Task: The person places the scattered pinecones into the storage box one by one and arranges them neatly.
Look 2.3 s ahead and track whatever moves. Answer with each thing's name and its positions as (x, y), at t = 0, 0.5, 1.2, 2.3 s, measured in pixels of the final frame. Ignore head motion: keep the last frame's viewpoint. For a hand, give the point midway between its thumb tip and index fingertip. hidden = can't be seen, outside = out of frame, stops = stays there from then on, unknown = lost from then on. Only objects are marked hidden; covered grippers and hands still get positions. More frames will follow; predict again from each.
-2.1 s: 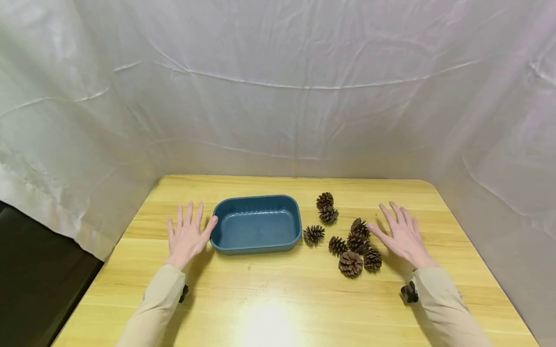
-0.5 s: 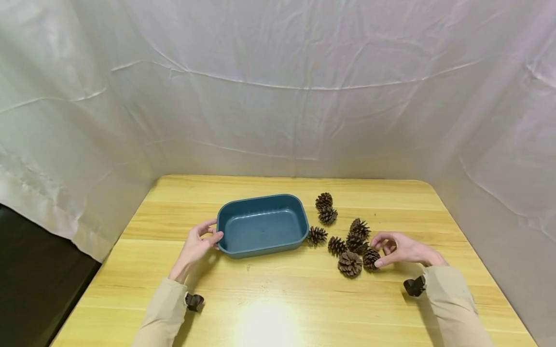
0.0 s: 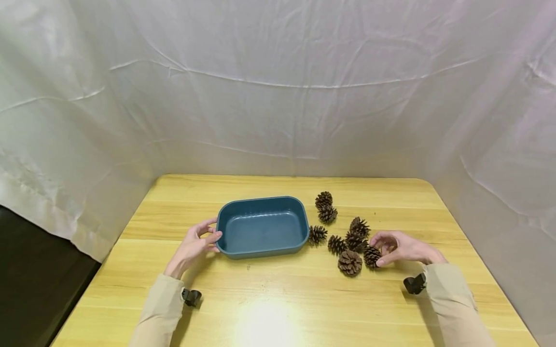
small brown pinecone: (372, 256) (373, 253) (372, 239) (355, 212)
right hand: (377, 255) (378, 252) (374, 239) (353, 207)

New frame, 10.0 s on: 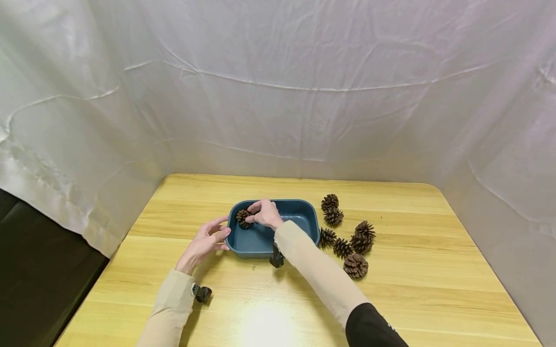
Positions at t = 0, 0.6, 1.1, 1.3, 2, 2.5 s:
right hand: (248, 215) (247, 217) (247, 217) (247, 217) (249, 215) (268, 217)

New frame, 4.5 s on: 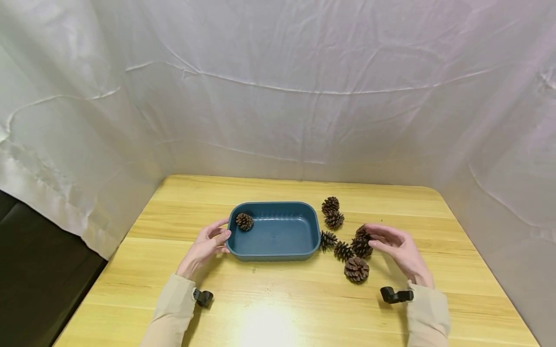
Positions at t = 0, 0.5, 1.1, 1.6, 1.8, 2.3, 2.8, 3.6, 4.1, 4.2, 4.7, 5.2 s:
brown pinecone: (361, 248) (361, 248) (361, 248) (361, 248) (363, 249) (367, 249) (368, 250) (367, 247) (368, 236) (368, 233) (362, 219) (355, 206)
right hand: (372, 235) (373, 240) (369, 240) (367, 243) (369, 244) (370, 246) (371, 246) (372, 243) (373, 234) (373, 232) (367, 216) (355, 204)

